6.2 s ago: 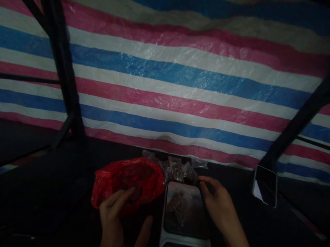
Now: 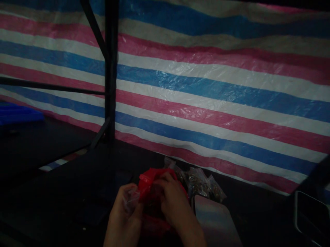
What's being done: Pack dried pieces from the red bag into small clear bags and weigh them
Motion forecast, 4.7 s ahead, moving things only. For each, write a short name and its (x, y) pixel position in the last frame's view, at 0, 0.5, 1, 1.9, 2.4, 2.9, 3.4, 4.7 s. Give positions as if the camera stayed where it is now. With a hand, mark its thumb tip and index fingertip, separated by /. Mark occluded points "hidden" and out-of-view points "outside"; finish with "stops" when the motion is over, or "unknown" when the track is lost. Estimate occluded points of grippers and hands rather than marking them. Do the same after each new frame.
red plastic bag: (155, 192) (157, 193) (165, 199) (158, 198) (159, 197) (158, 197) (167, 204) (176, 185)
small clear plastic cup: hidden (162, 198) (168, 207) (165, 210) (164, 212) (166, 214) (173, 205) (154, 209)
small clear bag: (131, 199) (126, 203) (139, 206) (126, 207) (127, 204) (120, 212) (137, 208) (145, 217)
left hand: (144, 197)/(137, 188) (145, 194)/(135, 190) (150, 198)/(147, 195) (142, 194)/(136, 192) (140, 195)/(132, 191) (138, 195)/(133, 194) (157, 201)/(148, 193) (156, 208)/(156, 204)
right hand: (166, 194)/(150, 184) (167, 207)/(151, 195) (176, 224)/(158, 199) unknown

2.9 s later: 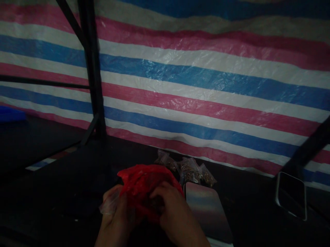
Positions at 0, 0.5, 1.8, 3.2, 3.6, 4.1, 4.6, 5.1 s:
red plastic bag: (147, 187) (155, 192) (164, 174) (164, 174) (152, 187) (152, 191) stops
small clear plastic cup: (157, 202) (163, 193) (142, 198) (164, 178) (162, 170) (159, 202) stops
small clear bag: (111, 203) (127, 198) (136, 206) (135, 214) (124, 206) (122, 202) (118, 203) (124, 206)
left hand: (128, 187)/(125, 186) (146, 190)/(139, 184) (147, 197)/(147, 194) (155, 199)/(137, 188) (147, 191)/(127, 179) (142, 200)/(130, 180) (136, 195)/(128, 178) (140, 198)/(130, 185)
right hand: (165, 216)/(148, 200) (165, 200)/(155, 184) (153, 200)/(128, 197) (164, 182)/(161, 169) (161, 176)/(159, 163) (167, 212)/(155, 198) (163, 209)/(154, 196) (164, 214)/(150, 200)

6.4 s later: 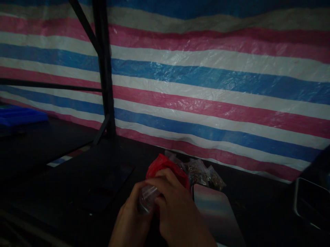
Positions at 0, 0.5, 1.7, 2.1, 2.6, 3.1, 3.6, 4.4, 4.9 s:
red plastic bag: (166, 168) (166, 168) (166, 193) (165, 191) (165, 190) (162, 189) (158, 188) stops
small clear plastic cup: (150, 195) (171, 194) (165, 191) (166, 192) (172, 193) (169, 193) stops
small clear bag: (143, 204) (138, 203) (142, 199) (138, 197) (140, 202) (137, 200) (135, 199) (133, 200) (129, 201)
left hand: (154, 197)/(152, 189) (153, 191)/(141, 192) (153, 190)/(147, 192) (153, 189)/(144, 190) (149, 181)/(147, 187) (146, 181)/(145, 183) (144, 181)/(141, 180) (141, 181)/(140, 179) (141, 182)/(140, 181)
right hand: (161, 202)/(137, 192) (178, 200)/(167, 190) (167, 199)/(162, 186) (166, 198)/(161, 186) (179, 201)/(170, 190) (174, 202)/(165, 190) (171, 206)/(163, 192) (172, 203)/(166, 189) (175, 207)/(165, 191)

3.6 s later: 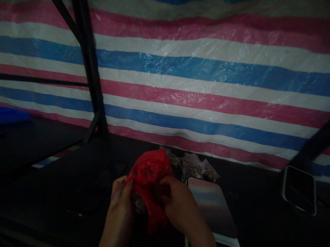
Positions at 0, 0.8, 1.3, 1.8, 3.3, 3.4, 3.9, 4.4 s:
red plastic bag: (151, 184) (151, 184) (148, 184) hidden (162, 164) stops
small clear plastic cup: (162, 190) (163, 188) (163, 190) (165, 188) (140, 192) (141, 190) (144, 183) (163, 177)
small clear bag: (126, 196) (124, 197) (119, 198) hidden (136, 197) (136, 197) (135, 196) (125, 195)
right hand: (166, 200)/(157, 187) (166, 198)/(160, 184) (169, 201)/(159, 187) (166, 195)/(158, 185) (152, 195)/(128, 195) (152, 193)/(129, 191) (152, 189)/(137, 174) (166, 181)/(159, 171)

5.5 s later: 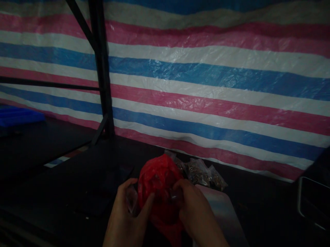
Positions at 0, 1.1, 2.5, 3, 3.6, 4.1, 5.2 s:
red plastic bag: (160, 192) (157, 189) (155, 186) (152, 191) (155, 191) (149, 191) (165, 166)
small clear plastic cup: (176, 196) (168, 189) (158, 197) (164, 191) (167, 190) (161, 192) (147, 192)
small clear bag: (131, 200) (130, 200) (127, 200) (122, 199) (124, 199) (124, 202) (139, 200)
left hand: (154, 191)/(139, 181) (156, 196)/(140, 182) (147, 195)/(137, 182) (146, 193)/(132, 182) (147, 189)/(136, 181) (147, 195)/(140, 180) (153, 194)/(144, 180)
right hand: (188, 208)/(172, 194) (176, 199)/(166, 184) (164, 209)/(151, 195) (168, 201)/(157, 185) (174, 196)/(164, 178) (170, 204)/(157, 190) (156, 203)/(139, 192)

